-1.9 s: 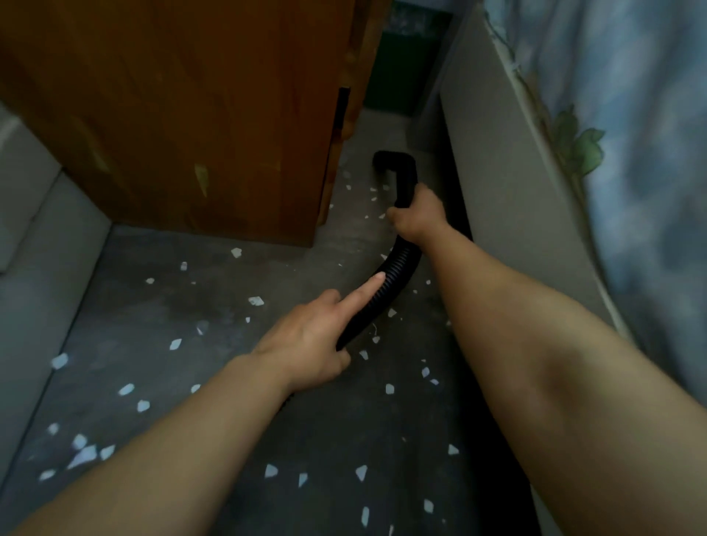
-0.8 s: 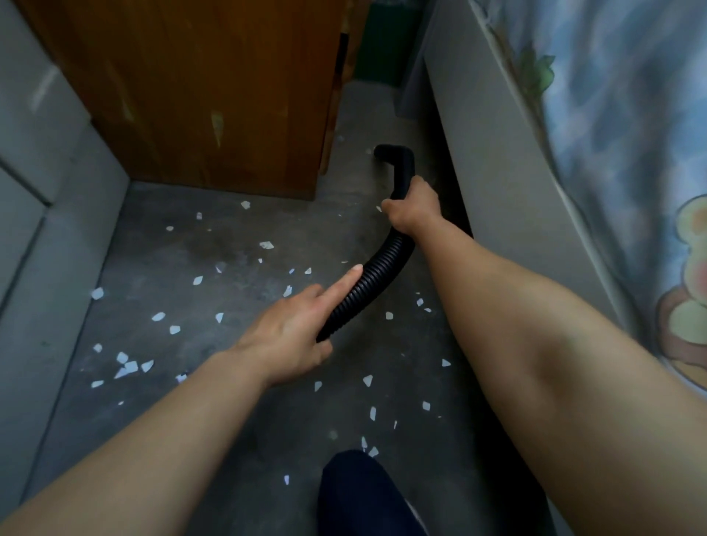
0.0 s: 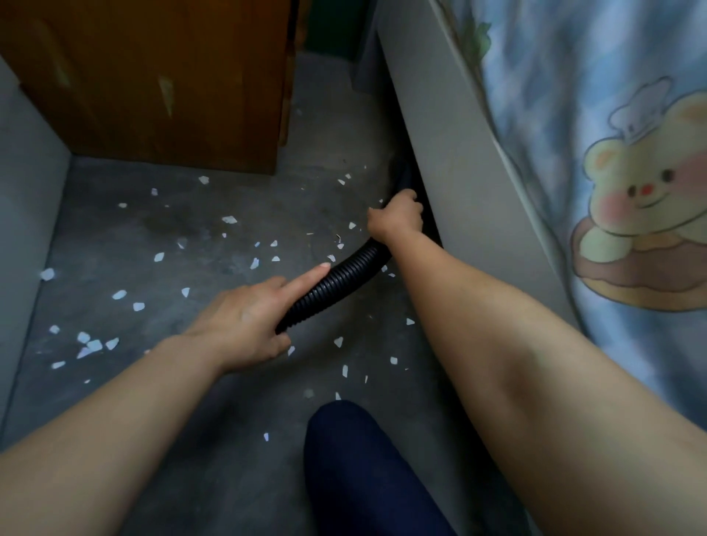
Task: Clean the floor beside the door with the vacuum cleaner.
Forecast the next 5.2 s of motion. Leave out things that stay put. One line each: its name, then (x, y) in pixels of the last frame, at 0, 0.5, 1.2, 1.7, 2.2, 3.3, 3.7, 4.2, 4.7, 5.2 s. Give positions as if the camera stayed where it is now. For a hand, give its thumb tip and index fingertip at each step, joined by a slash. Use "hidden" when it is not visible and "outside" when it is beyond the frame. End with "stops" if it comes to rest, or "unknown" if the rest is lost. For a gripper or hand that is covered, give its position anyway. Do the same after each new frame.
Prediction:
black ribbed vacuum hose with nozzle: (356, 270) (343, 290) (324, 311) (307, 289) (273, 292) (369, 324) (331, 348) (253, 292) (339, 434) outside
left hand: (293, 326)/(325, 248) (263, 341)/(312, 264) (230, 379)/(283, 292) (240, 354)/(272, 261) (213, 419)/(209, 325) outside/(276, 377) outside/(217, 433) (145, 464)/(130, 336) unknown
right hand: (372, 210)/(412, 196) (358, 221)/(382, 209) (311, 236)/(316, 219) (279, 214)/(272, 195) (177, 201)/(177, 183) (306, 223)/(314, 210) (237, 254)/(245, 237) (201, 188)/(221, 172) (224, 311)/(230, 284) (205, 529)/(220, 448)

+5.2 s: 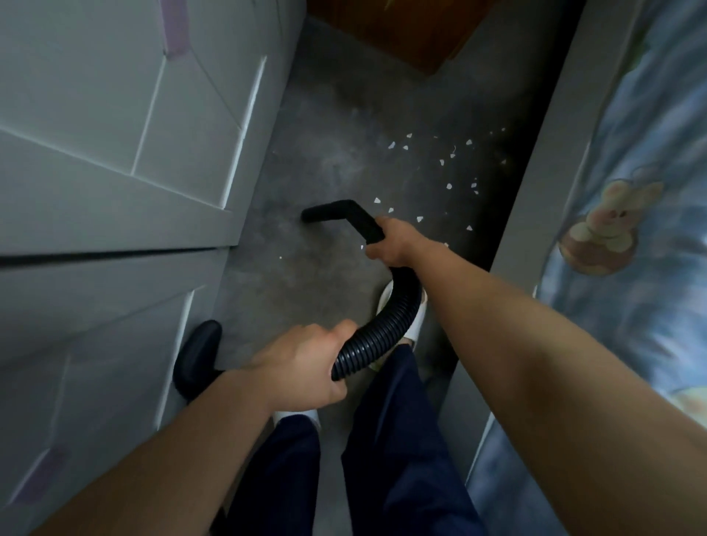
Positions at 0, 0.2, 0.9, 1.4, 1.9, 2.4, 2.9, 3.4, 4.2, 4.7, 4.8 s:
black ribbed vacuum hose with nozzle: (391, 320) (368, 321) (383, 370) (420, 354) (387, 380) (369, 380) (393, 354) (395, 342) (378, 329) (411, 316) (414, 310)
left hand: (339, 376)/(353, 339) (319, 379)/(332, 343) (324, 430)/(338, 395) (368, 381)/(446, 338) (335, 379)/(414, 376) (329, 397)/(394, 371) (352, 358)/(420, 341) (349, 343)/(418, 321) (329, 343)/(395, 307) (370, 314)/(437, 289) (371, 306)/(438, 279)
right hand: (367, 250)/(371, 232) (349, 246)/(355, 227) (376, 289)/(387, 272) (447, 286)/(456, 285) (416, 335)/(424, 334) (384, 327)/(392, 323) (433, 317)/(441, 321) (435, 304)/(447, 309) (401, 271)/(419, 264) (453, 287)/(466, 296) (454, 281)/(467, 289)

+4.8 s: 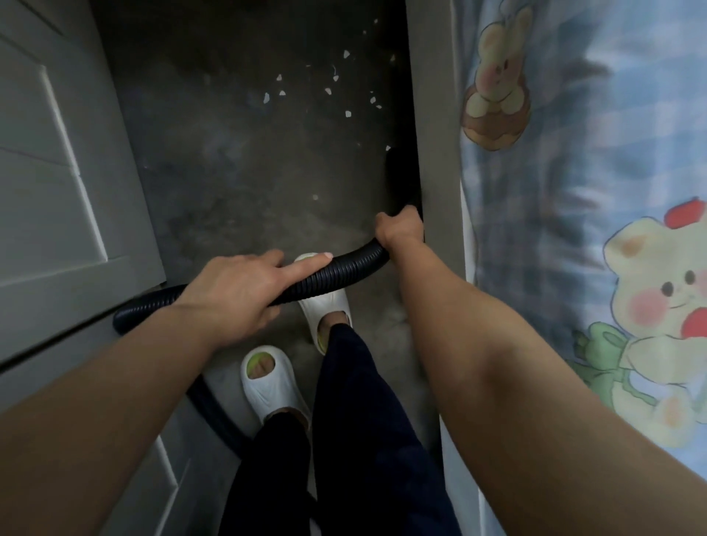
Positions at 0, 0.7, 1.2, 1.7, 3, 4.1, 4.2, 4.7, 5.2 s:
black ribbed vacuum hose with nozzle: (347, 269) (337, 200) (316, 146) (327, 128) (314, 171) (348, 245) (339, 247) (359, 335) (289, 478)
left hand: (289, 292)/(332, 236) (285, 218)/(311, 141) (265, 158)/(285, 77) (278, 147)/(290, 53) (262, 204)/(259, 100) (283, 267)/(316, 192) (286, 276)/(311, 197) (321, 402)/(330, 333) outside
right hand: (382, 215)/(402, 216) (370, 148)/(394, 149) (364, 96)/(394, 101) (362, 70)/(392, 64) (333, 108)/(356, 96) (370, 190)/(390, 183) (366, 184)/(388, 175) (367, 252)/(379, 232) (297, 344)/(314, 357)

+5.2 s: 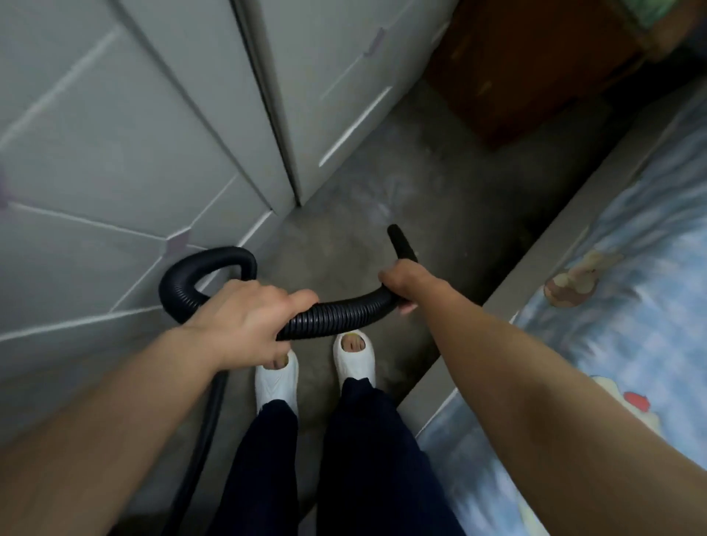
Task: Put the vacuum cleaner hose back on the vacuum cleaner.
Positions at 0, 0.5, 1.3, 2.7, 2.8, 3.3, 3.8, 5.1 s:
black ribbed vacuum hose with nozzle: (340, 316) (255, 327) hidden hidden hidden outside outside outside
left hand: (291, 340)/(316, 303) (126, 488)/(127, 405) unknown
right hand: (387, 277)/(390, 289) (339, 197)/(354, 207) unknown

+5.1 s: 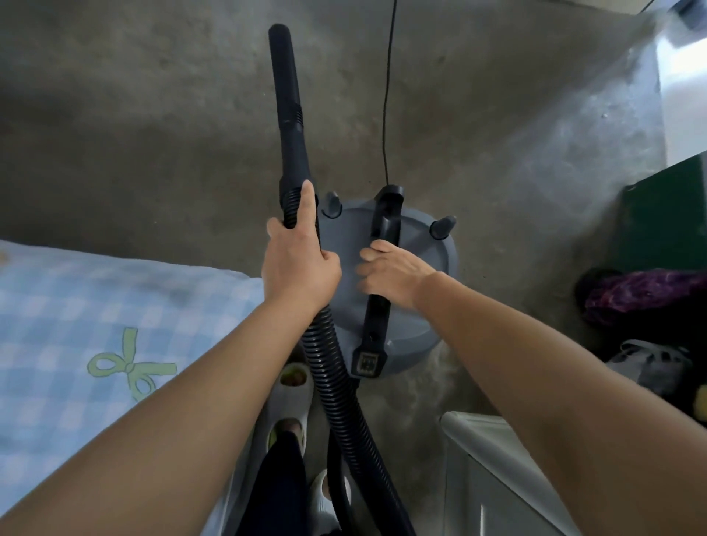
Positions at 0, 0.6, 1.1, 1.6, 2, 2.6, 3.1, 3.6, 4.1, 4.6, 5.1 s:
black ribbed vacuum hose with nozzle: (325, 356) (318, 162) (328, 12) outside outside outside outside outside outside outside outside
gray canister vacuum cleaner: (378, 287) (423, 185) (429, 103) (414, 21) outside outside outside stops
left hand: (322, 248)/(304, 175) (311, 69)/(284, 3) outside outside outside outside outside outside outside outside outside
right hand: (379, 289)/(374, 296) (439, 133)/(425, 136) (449, 29)/(444, 22) outside outside outside outside outside outside outside outside

